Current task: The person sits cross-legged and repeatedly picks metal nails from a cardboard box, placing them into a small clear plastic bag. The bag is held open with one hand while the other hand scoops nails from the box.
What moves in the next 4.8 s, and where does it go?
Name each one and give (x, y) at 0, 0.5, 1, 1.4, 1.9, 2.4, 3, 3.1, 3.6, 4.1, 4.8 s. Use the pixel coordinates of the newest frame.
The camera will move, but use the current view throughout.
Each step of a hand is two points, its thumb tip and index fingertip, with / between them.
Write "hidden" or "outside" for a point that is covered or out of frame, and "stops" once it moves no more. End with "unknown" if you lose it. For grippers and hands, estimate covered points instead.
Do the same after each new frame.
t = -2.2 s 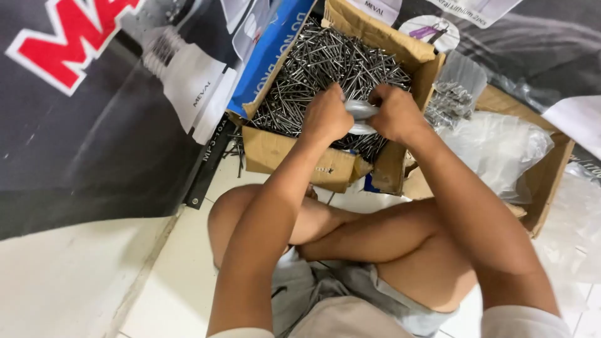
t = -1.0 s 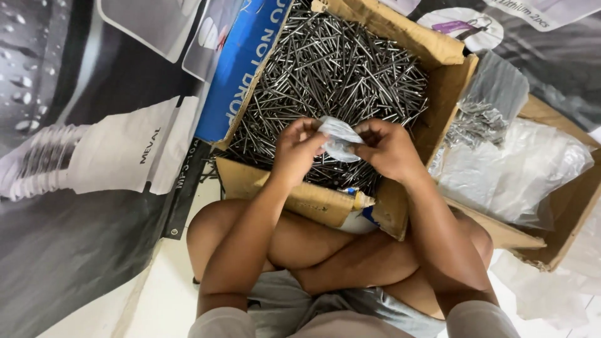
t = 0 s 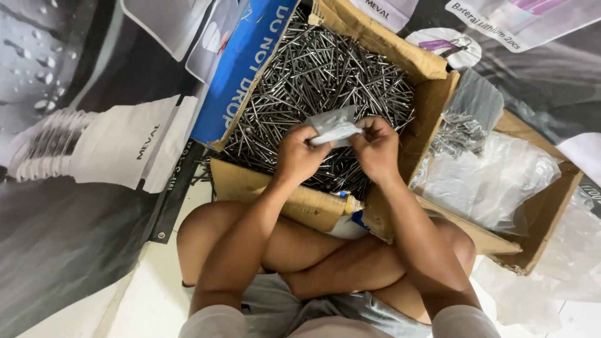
small clear plastic bag: (334, 127) (325, 133) (325, 132) (334, 134) (330, 139) (331, 142) (331, 133) (329, 133) (317, 140) (318, 135) (319, 129)
left hand: (335, 143)/(325, 142) (326, 149)/(324, 147) (321, 141)/(313, 136) (322, 143)/(317, 136) (312, 150)/(309, 131) (310, 152)/(307, 134) (324, 154)/(323, 137) (320, 156)/(327, 145) (302, 163)/(306, 151) (301, 152)/(304, 141) (301, 140)/(303, 137)
right hand: (352, 134)/(355, 126) (349, 145)/(349, 136) (342, 142)/(346, 134) (346, 139)/(353, 134) (348, 148)/(349, 137) (349, 145)/(353, 134) (346, 137)/(349, 136) (343, 140)/(348, 138) (326, 141)/(330, 134) (353, 125)/(354, 116) (355, 154)/(349, 144)

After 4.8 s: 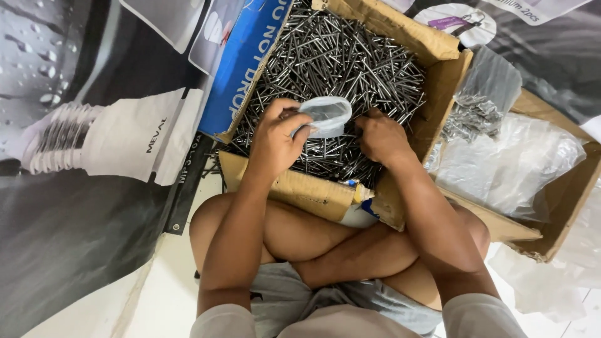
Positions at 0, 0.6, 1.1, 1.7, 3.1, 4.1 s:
small bunch of metal nails: hidden hidden (349, 136) (384, 108) (339, 118) (333, 119)
left hand: (307, 128)/(308, 125) (313, 136)/(314, 126) (305, 127)/(306, 123) (316, 142)/(318, 134) (314, 134)/(318, 132) (312, 132)/(316, 133)
right hand: (363, 142)/(357, 131) (361, 145)/(356, 137) (364, 151)/(357, 144) (403, 106)/(403, 101) (356, 118)/(371, 118) (349, 115)/(356, 104)

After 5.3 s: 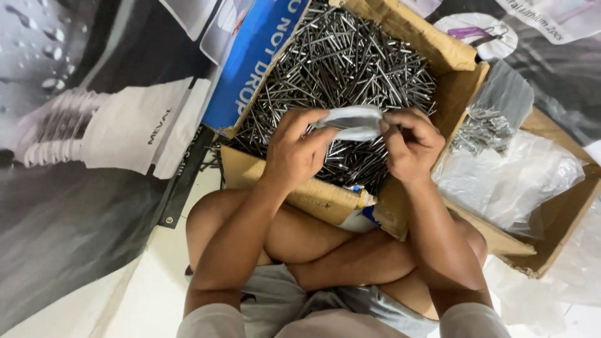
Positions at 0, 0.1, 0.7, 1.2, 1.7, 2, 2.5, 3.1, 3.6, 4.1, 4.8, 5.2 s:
small clear plastic bag: (353, 123) (346, 119) (350, 115) (335, 108) (338, 111) (339, 114) (343, 116) (344, 119) stops
small bunch of metal nails: hidden hidden hidden hidden hidden hidden hidden hidden (385, 118) (357, 113) (349, 124) hidden
left hand: (328, 133)/(334, 134) (326, 128)/(328, 128) (329, 127)/(331, 126) (315, 115)/(315, 109) (326, 125)/(323, 114) (329, 126)/(323, 117) (327, 131)/(326, 122) (324, 132)/(325, 124) (324, 131)/(325, 124) (327, 130)/(326, 129) (332, 135)/(333, 135) (326, 131)/(326, 134)
right hand: (384, 122)/(385, 118) (380, 120)/(378, 114) (381, 111)/(384, 105) (371, 156)/(363, 142) (381, 155)/(363, 141) (385, 148)/(372, 139) (384, 146)/(376, 129) (370, 138)/(367, 134) (406, 108)/(409, 97) (389, 118)/(394, 114) (361, 128)/(364, 122) (385, 123)/(383, 109)

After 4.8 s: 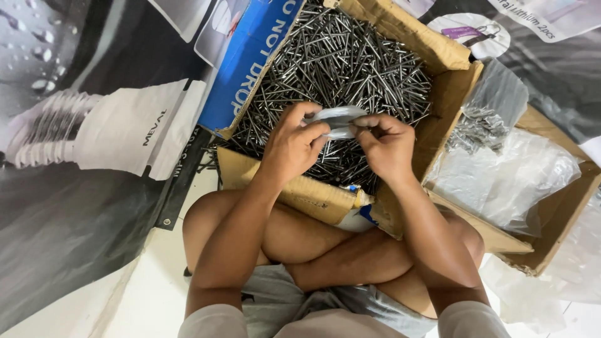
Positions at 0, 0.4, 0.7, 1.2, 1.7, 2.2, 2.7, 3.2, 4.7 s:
small clear plastic bag: (338, 123) (338, 121) (336, 122) (338, 123) (337, 121) (337, 120) (336, 121) (335, 122) (332, 110)
small bunch of metal nails: hidden hidden hidden hidden (408, 114) (342, 117) (340, 120) (337, 121) hidden
right hand: (354, 127)/(357, 120) (379, 121)/(376, 108) (364, 152)/(366, 141) (368, 124)/(368, 93) (411, 106)/(417, 100) (357, 119)/(367, 114) (351, 124)/(356, 114) (347, 122)/(350, 117) (368, 147)/(359, 141)

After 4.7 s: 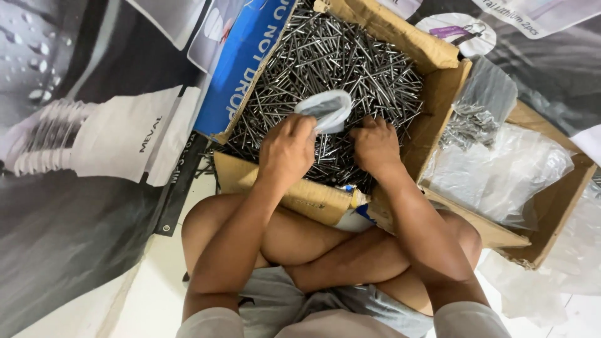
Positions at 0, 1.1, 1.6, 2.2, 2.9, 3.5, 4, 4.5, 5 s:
right hand: (362, 147)/(353, 141) (354, 145)/(352, 140) (353, 122)/(350, 108) (377, 103)/(386, 100) (405, 102)/(417, 96) (340, 139)/(343, 123) (346, 126)/(349, 121) (343, 127)/(339, 126) (348, 124)/(351, 125)

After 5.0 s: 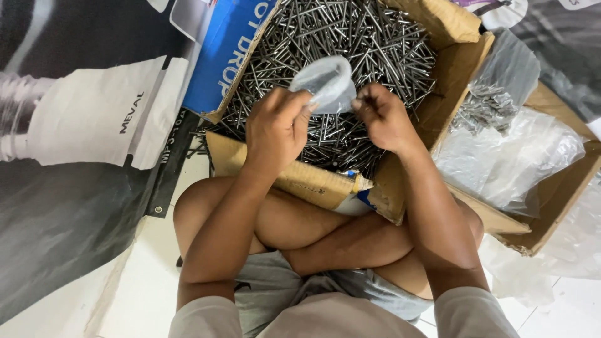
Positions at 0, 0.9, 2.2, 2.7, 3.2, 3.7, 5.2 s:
small clear plastic bag: (326, 85) (346, 109) (344, 84) (349, 70) (350, 68) (347, 61) (349, 66)
left hand: (309, 104)/(311, 100) (330, 127)/(336, 114) (311, 78)/(292, 61) (325, 102)/(319, 93) (329, 116)/(314, 83) (325, 104)/(303, 74) (316, 117)/(303, 83)
right hand: (354, 103)/(357, 105) (363, 122)/(370, 113) (362, 96)/(354, 91) (362, 128)/(366, 80) (356, 117)/(368, 94) (355, 115)/(371, 95) (370, 108)/(379, 94)

